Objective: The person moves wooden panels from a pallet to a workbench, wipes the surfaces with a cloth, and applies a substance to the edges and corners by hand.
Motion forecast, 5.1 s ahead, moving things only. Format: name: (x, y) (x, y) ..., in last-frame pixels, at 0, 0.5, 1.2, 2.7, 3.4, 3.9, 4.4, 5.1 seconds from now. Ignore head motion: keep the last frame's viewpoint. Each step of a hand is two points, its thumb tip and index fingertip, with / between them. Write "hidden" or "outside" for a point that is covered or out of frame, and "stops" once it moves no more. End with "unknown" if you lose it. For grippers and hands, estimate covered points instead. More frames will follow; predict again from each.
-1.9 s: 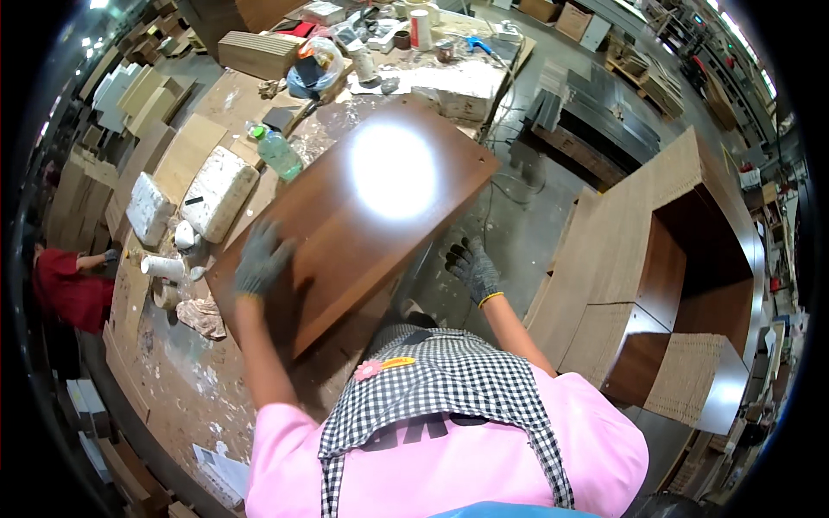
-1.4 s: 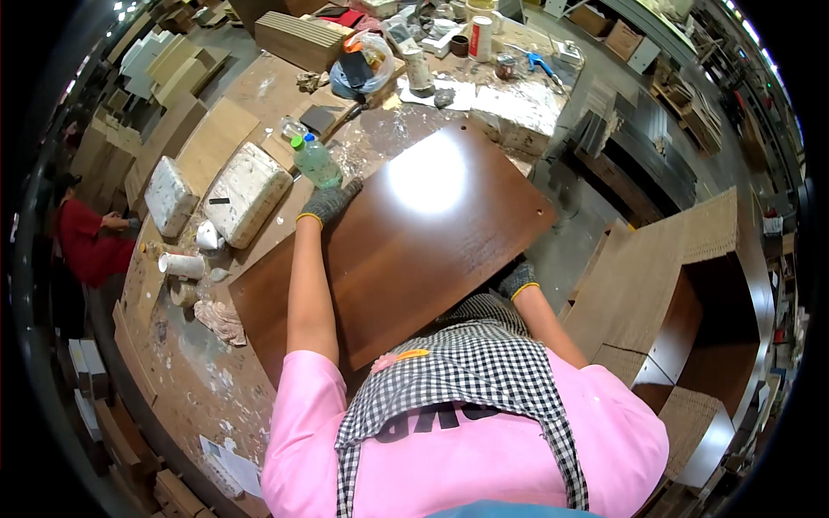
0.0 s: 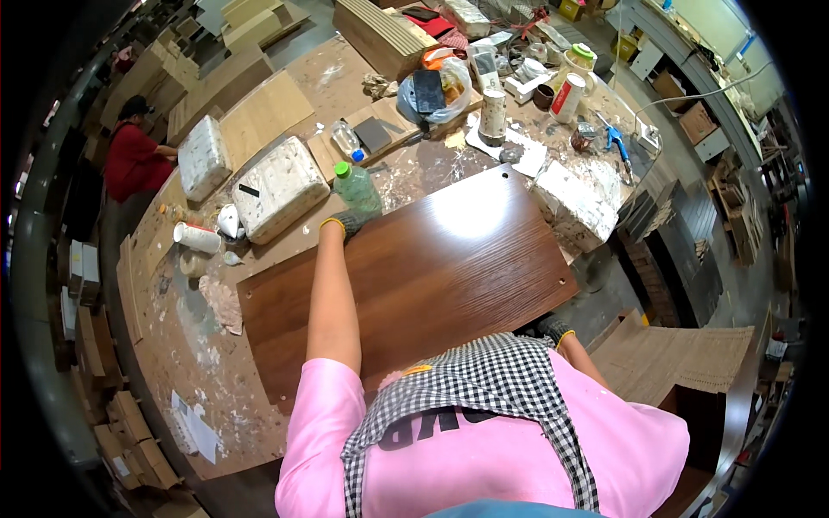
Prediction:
glossy brown wooden panel stack: (408, 278) (411, 272) (377, 309) (357, 313) (379, 304) (399, 293) stops
left hand: (374, 212)/(363, 213) (369, 215)/(360, 222) (292, 342)/(273, 337) (335, 398)/(338, 376) (287, 420)/(268, 420) (261, 368)/(268, 371) (259, 376)/(257, 370) (256, 400)/(254, 384)
right hand: (528, 322)/(524, 319) (532, 310)/(530, 304) (543, 271)/(542, 277) (270, 274)/(268, 260) (447, 217)/(448, 198) (547, 240)/(539, 226) (552, 247)/(539, 237) (560, 209)/(543, 219)

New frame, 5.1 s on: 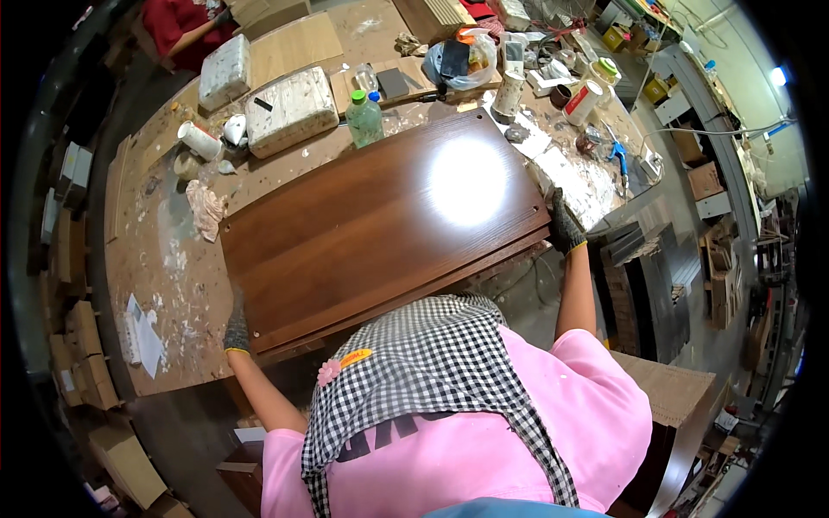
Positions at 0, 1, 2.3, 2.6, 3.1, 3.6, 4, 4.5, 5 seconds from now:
stained beige cloth: (205, 210) (205, 210) (205, 210) (205, 210) (205, 210) (205, 210) (205, 210) (205, 210) (218, 194)
left hand: (212, 309)/(215, 292) (367, 207)/(354, 179) (442, 138)/(421, 134) (408, 125)/(393, 121) (283, 215)/(270, 197) (230, 295)/(238, 298) (240, 303)/(244, 300) (236, 308)/(232, 301) (219, 227)/(218, 219)
right hand: (555, 195)/(536, 204) (535, 249)/(546, 245) (537, 249)/(527, 241) (541, 234)/(530, 224) (535, 226)/(544, 220) (530, 216)/(532, 197) (535, 206)/(530, 216) (522, 221)/(531, 216) (549, 232)/(561, 217)

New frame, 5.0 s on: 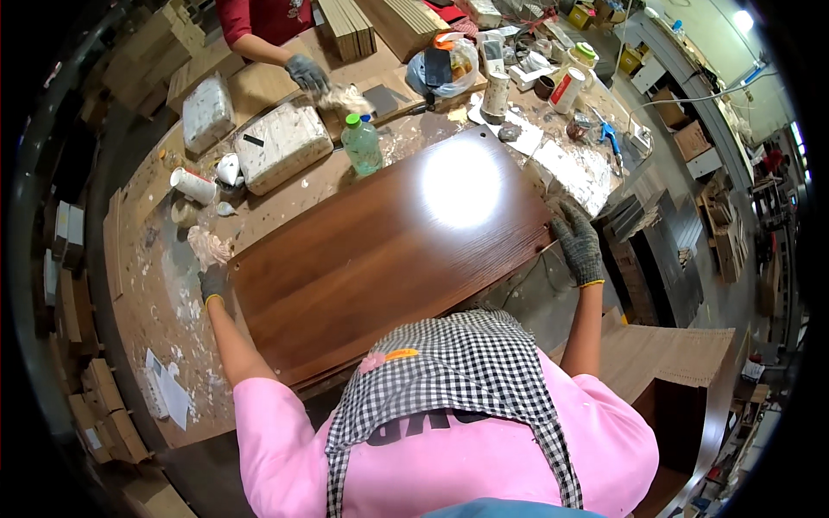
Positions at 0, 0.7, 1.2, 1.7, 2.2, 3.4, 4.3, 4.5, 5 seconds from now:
stained beige cloth: (209, 246) (184, 262) (193, 259) (260, 280) (348, 294) (239, 389) (294, 359) (503, 212) (437, 258)
left hand: (215, 279)/(213, 271) (213, 275)/(210, 270) (203, 272)/(199, 278) (250, 327)/(243, 316) (258, 361)/(246, 362) (270, 385)/(263, 379) (245, 372)/(232, 357) (258, 355)/(246, 343) (248, 361)/(240, 350)
right hand: (551, 223)/(559, 205) (435, 242)/(432, 219) (432, 248)/(431, 225) (402, 242)/(387, 215) (325, 283)/(317, 262) (255, 390)/(240, 389) (314, 382)/(300, 369) (508, 245)/(506, 233) (451, 282)/(445, 260)

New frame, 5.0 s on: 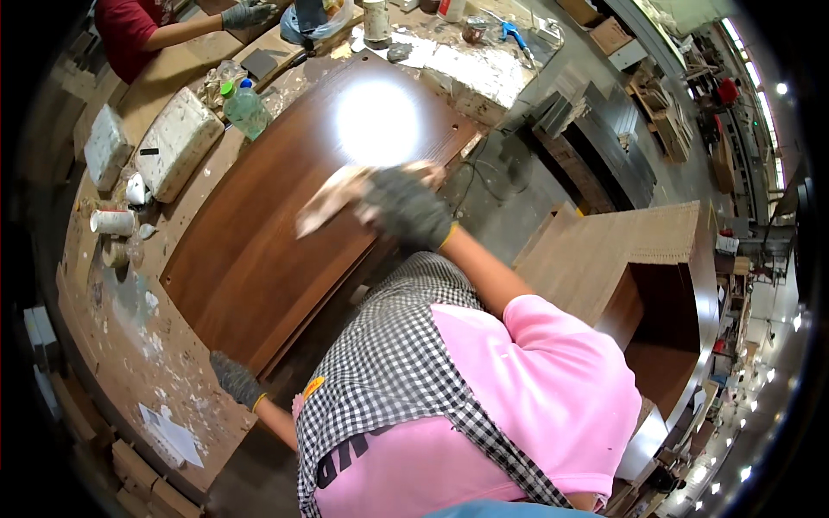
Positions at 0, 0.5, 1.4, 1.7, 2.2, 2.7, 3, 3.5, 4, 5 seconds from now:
stained beige cloth: (352, 192) (483, 44) (491, 63) (491, 63) (491, 63) (491, 63) (491, 63) (491, 63) (491, 63) hidden
small brown sandpaper piece: (399, 52) (399, 52) (390, 26) (401, 45) (486, 98) (495, 137) (495, 135) (463, 155) (362, 267) (320, 300)
right hand: (375, 212)/(360, 192) (512, 37)/(519, 33) (401, 31)/(387, 40) (419, 46)/(391, 54) (495, 104)/(485, 94) (492, 148)/(505, 127) (493, 144)/(507, 124) (463, 169)/(473, 144) (378, 274)/(368, 254) (340, 311)/(308, 294)

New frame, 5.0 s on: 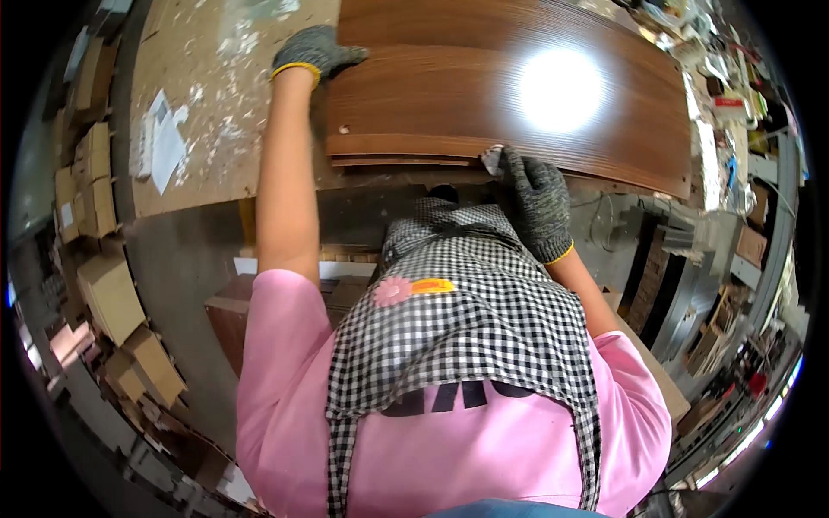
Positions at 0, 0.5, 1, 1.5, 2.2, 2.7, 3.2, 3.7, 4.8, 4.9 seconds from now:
small brown sandpaper piece: (492, 159) (313, 199) (310, 183) (332, 165) outside stops
left hand: (364, 52)/(327, 52) (369, 50)/(328, 59) (372, 54)/(331, 58) (369, 57)/(333, 59) (367, 49)/(340, 37) unknown
right hand: (502, 187)/(508, 145) (325, 219)/(317, 201) (323, 184)/(324, 175) (362, 179)/(340, 150) outside outside outside outside stops

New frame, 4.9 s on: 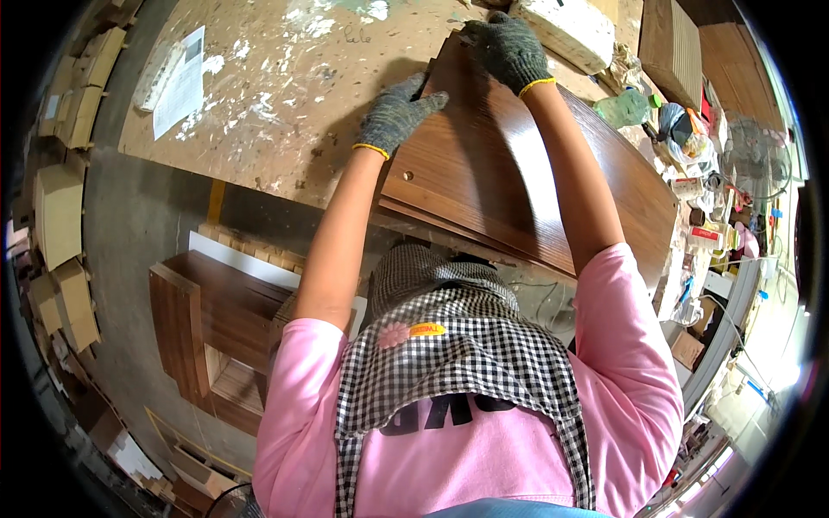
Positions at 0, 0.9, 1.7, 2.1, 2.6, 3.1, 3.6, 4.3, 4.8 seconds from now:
stained beige cloth: hidden hidden hidden hidden hidden (672, 290) (672, 290) (667, 282) (684, 331)
small brown sandpaper piece: (464, 35) (464, 36) (559, 247) (435, 222) (566, 271) (641, 316) (691, 296) (677, 226) (677, 226)
right hand: (475, 39)/(469, 30) (475, 39)/(470, 29) (549, 261)/(573, 235) (453, 252)/(448, 217) (552, 290)/(571, 272) (635, 321)/(647, 322) (680, 298)/(688, 295) (672, 275)/(672, 271) (698, 319)/(700, 308)

